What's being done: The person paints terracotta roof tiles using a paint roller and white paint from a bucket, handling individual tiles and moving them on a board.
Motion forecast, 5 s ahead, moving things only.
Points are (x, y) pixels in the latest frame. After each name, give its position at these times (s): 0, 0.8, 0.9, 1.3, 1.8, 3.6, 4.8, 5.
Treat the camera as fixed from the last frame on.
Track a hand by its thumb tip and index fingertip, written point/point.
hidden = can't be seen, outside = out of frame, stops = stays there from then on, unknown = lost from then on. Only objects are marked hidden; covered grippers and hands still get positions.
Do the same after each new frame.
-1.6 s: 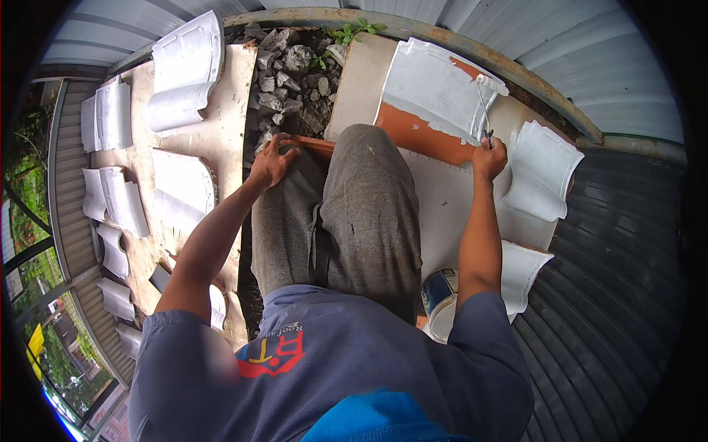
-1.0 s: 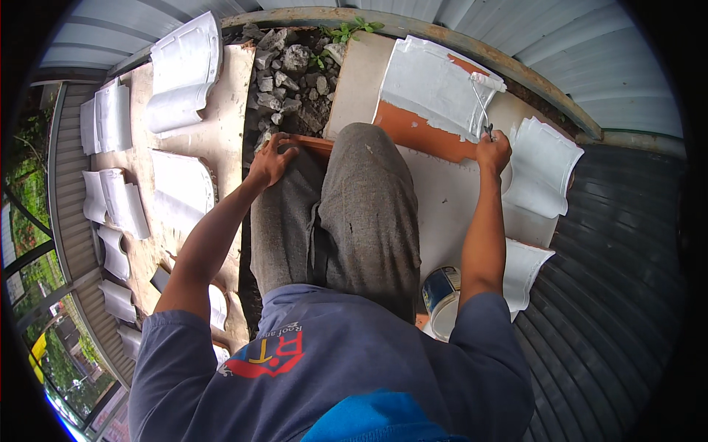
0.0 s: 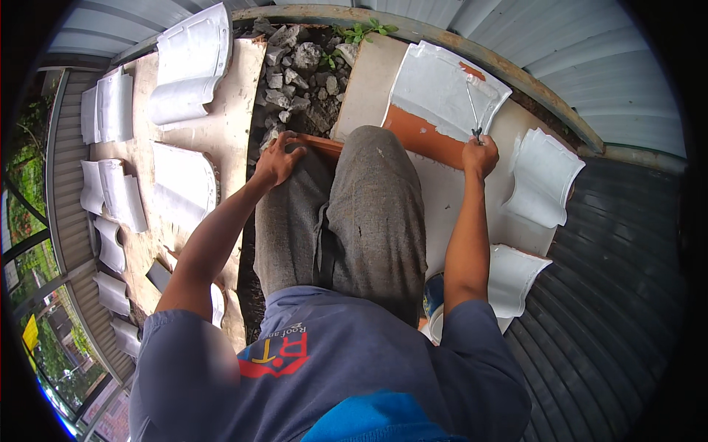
small paint roller with black handle: (473, 113) (469, 127) (474, 127) (474, 109) (476, 99) (556, 353) (481, 337) (482, 342)
left hand: (303, 151)/(293, 136) (304, 151)/(294, 135) (303, 150)/(293, 136) (304, 151)/(294, 136) (304, 151)/(295, 134) (301, 130)/(303, 109) (457, 316)/(482, 311) (447, 312)/(469, 313)
right hand: (475, 136)/(479, 136) (475, 147)/(479, 146) (478, 150)/(480, 150) (472, 132)/(474, 135) (477, 123)/(476, 128) (517, 383)/(528, 373) (489, 338)/(480, 332) (491, 347)/(484, 341)

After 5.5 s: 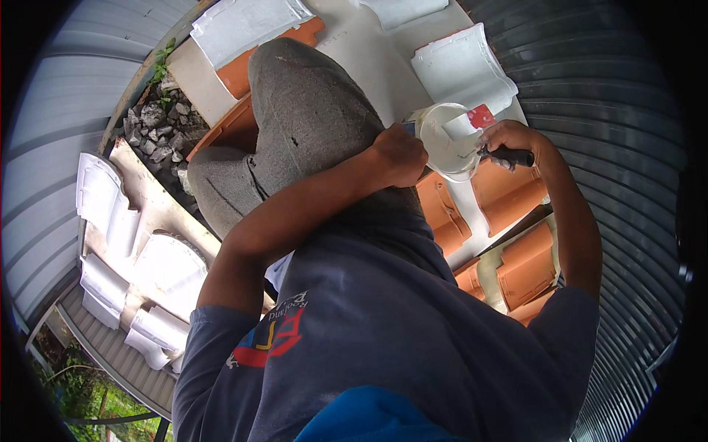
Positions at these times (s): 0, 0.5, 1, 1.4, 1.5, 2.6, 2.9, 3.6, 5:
small paint roller with black handle: (485, 152) (479, 154) (488, 155) (488, 152) (486, 156) (313, 53) (306, 48) (322, 70) (303, 55)
left hand: (410, 168)/(407, 166) (416, 165)/(409, 161) (414, 165)/(410, 162) (418, 163)/(411, 162) (423, 165)/(421, 162) (237, 106)/(235, 109) (239, 108)/(231, 104) (219, 112)/(198, 111) (227, 119)/(226, 122)
right hand: (494, 146)/(482, 149) (487, 148)/(475, 151) (497, 151)/(486, 152) (507, 151)/(496, 151) (501, 158)/(490, 157) (323, 71)/(323, 77) (314, 64)/(315, 71) (330, 90)/(331, 96) (337, 59)/(329, 51)

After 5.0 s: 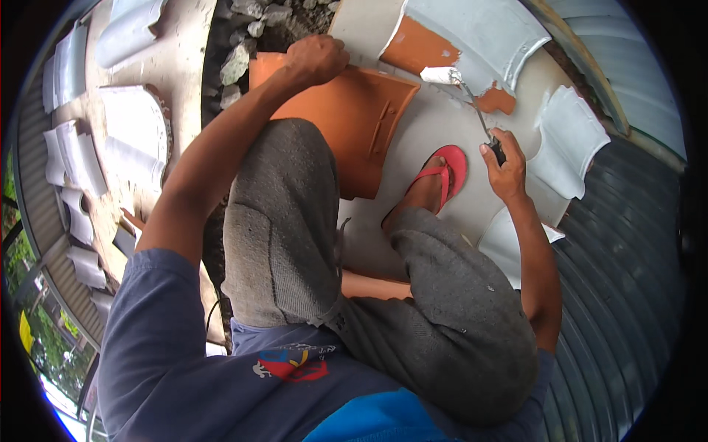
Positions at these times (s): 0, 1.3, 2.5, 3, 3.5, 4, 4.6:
small paint roller with black handle: (472, 103) (421, 81) (475, 111) (475, 97) (455, 82) (459, 82) (502, 110)
left hand: (341, 51)/(335, 49) (325, 54)/(318, 54) (314, 48)/(307, 51) (323, 50)/(317, 52) stops
right hand: (487, 145)/(491, 132) (448, 110)/(450, 98) (494, 147)/(497, 135) (492, 135)/(494, 125) (474, 122)/(474, 111) (480, 119)/(481, 110) (517, 150)/(520, 141)

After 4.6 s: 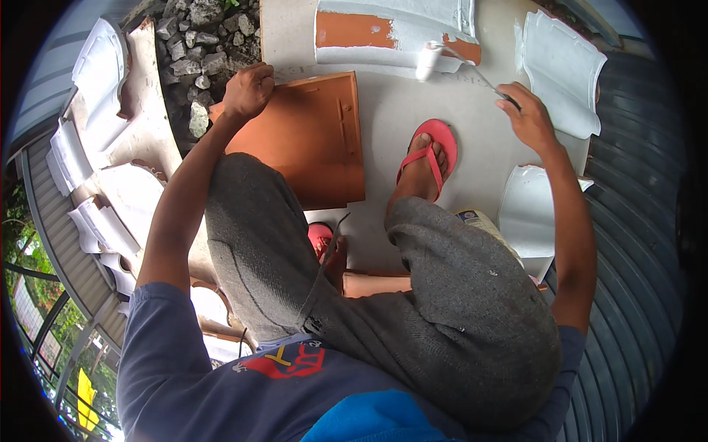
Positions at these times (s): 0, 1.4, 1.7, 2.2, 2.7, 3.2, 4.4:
small paint roller with black handle: (469, 64) (496, 45) (519, 54) (362, 1) (411, 2) (440, 5) (363, 18)
right hand: (502, 101)/(502, 91) (533, 79)/(534, 80) (553, 86)/(553, 89) (410, 12)/(423, 21) (444, 3)/(460, 18) (464, 1)/(483, 16) (349, 51)/(355, 51)

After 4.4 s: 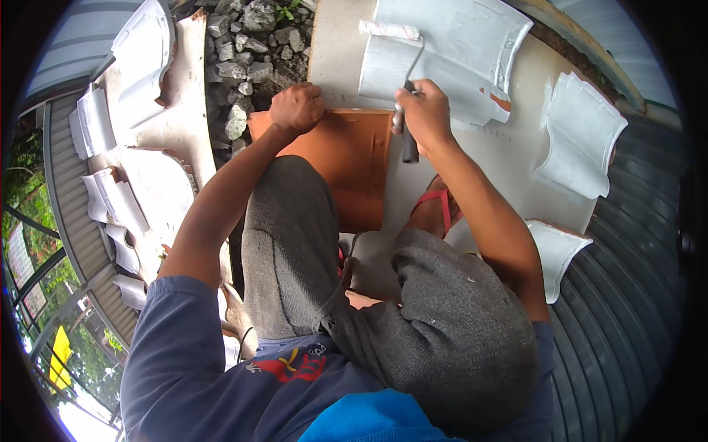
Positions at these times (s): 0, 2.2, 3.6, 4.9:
small paint roller with black handle: (414, 64) (511, 141) (475, 121) (521, 140)
left hand: (317, 99)/(314, 102) (318, 142)/(318, 131) (324, 141)/(323, 125) (320, 139)/(323, 126)
right hand: (396, 93)/(400, 93) (498, 172)/(503, 150) (462, 165)/(466, 141) (527, 175)/(524, 155)

